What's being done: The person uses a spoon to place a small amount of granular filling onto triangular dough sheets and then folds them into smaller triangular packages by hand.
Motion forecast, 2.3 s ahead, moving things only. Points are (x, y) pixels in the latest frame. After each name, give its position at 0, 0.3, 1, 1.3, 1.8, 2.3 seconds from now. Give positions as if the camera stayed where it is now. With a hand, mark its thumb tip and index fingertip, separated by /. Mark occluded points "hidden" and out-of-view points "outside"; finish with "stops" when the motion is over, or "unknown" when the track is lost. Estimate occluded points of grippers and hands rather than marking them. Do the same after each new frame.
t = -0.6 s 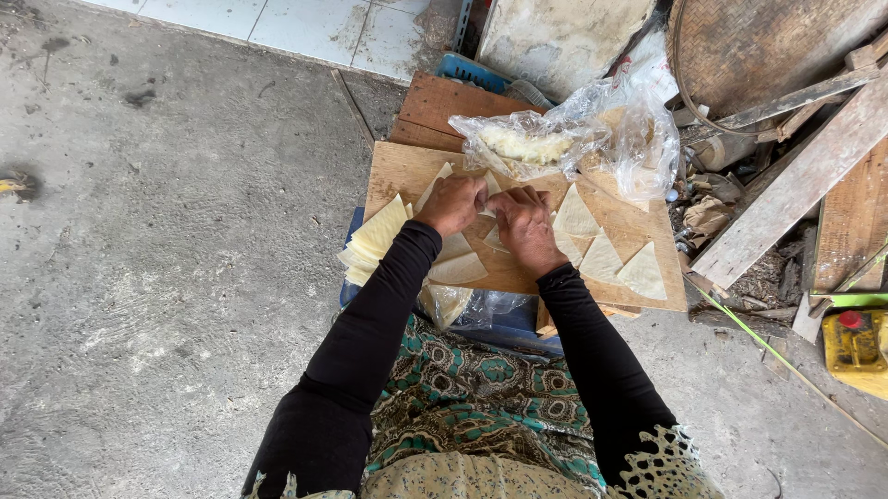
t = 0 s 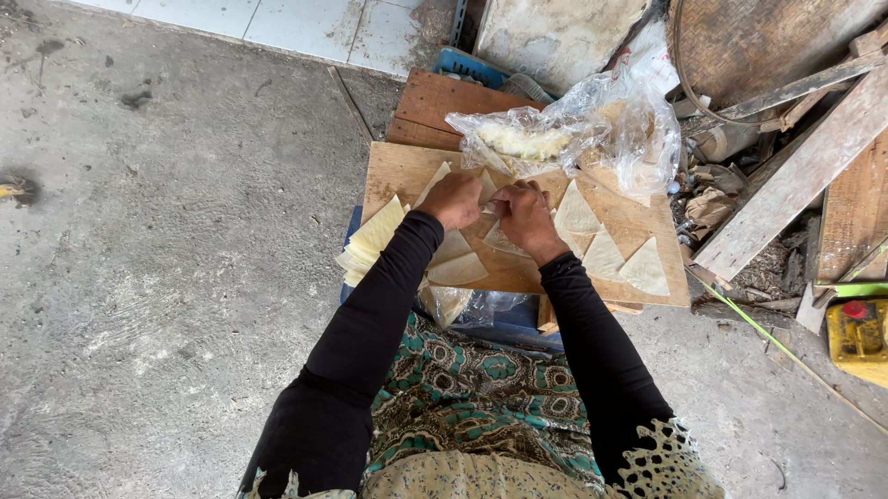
triangular dough sheet with filling: (490, 201) (487, 194) (489, 190) (488, 183) (489, 186) (448, 233)
left hand: (470, 205)/(467, 201) (471, 203)/(473, 200) (474, 209)/(472, 199) (475, 200)/(473, 189) (471, 192)/(470, 192) (447, 233)/(447, 223)
right hand: (498, 206)/(496, 204) (501, 212)/(494, 203) (496, 211)/(497, 189) (492, 212)/(492, 186) (500, 210)/(493, 184) (484, 195)/(488, 192)

